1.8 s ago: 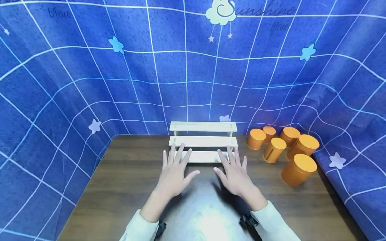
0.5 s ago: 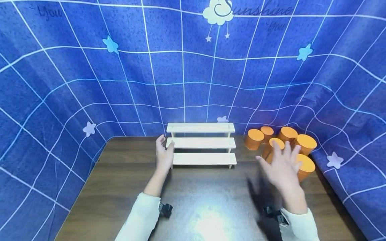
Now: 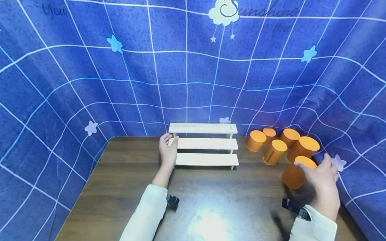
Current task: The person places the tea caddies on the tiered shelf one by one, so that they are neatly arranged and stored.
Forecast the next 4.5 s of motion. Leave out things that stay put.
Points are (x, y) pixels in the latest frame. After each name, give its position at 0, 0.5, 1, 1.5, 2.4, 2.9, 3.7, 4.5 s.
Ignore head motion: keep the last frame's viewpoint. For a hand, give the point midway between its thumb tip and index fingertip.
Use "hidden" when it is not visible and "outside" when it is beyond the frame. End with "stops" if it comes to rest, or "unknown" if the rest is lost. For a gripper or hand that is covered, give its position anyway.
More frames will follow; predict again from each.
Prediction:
large orange tea caddy: (297, 173) (294, 170) (281, 161) (259, 149) (228, 140) (214, 136) (200, 128) (196, 124)
right hand: (309, 158) (300, 159) (284, 152) (264, 141) (232, 132) (215, 130) (197, 126) (193, 119)

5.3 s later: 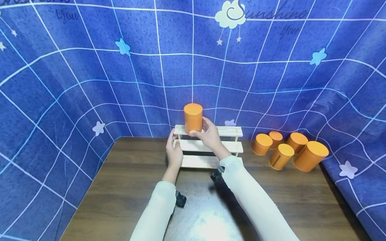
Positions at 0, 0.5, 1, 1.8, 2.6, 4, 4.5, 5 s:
right hand: (191, 124) (189, 125) (187, 126) (187, 126) (192, 127) (225, 139) (235, 138) (254, 136)

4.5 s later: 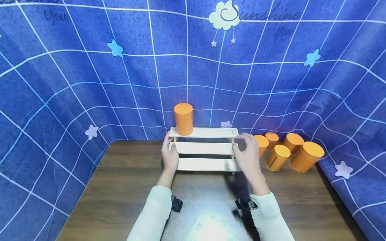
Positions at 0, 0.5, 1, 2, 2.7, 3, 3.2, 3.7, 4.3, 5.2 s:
slim orange tea caddy: (278, 158) (278, 158) (278, 157) (278, 155) (275, 146) (271, 141) (268, 139) (263, 137) (255, 136) (240, 135)
right hand: (231, 140) (250, 137) (261, 139) (274, 151) (277, 139) (273, 135) (270, 134) (265, 131) (257, 130) (242, 132)

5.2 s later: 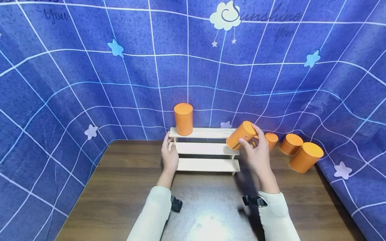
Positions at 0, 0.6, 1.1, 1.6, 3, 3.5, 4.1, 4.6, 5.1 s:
slim orange tea caddy: (241, 135) (233, 137) (229, 137) (221, 138) (211, 127) (208, 124) (207, 123) stops
right hand: (242, 132) (233, 134) (228, 136) (221, 136) (211, 123) (208, 126) stops

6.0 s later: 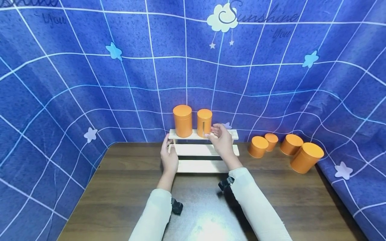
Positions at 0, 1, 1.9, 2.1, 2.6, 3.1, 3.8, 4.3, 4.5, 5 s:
right hand: (205, 130) (213, 133) (260, 129) (266, 131) (280, 133) (295, 137) (307, 148) (308, 155) (305, 155) (305, 148)

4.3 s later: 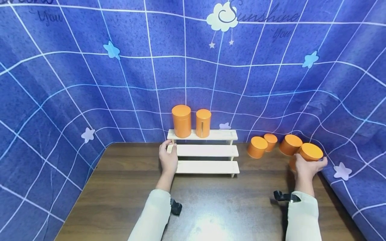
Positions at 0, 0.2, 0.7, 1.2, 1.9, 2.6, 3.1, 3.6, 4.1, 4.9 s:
large orange tea caddy: (306, 157) (306, 157) (305, 152) (298, 146) (286, 142) (273, 138) (263, 137) (252, 133) (241, 134) (230, 132)
right hand: (307, 155) (304, 155) (304, 148) (296, 142) (283, 138) (270, 135) (260, 133) (249, 133) (238, 134) (229, 131)

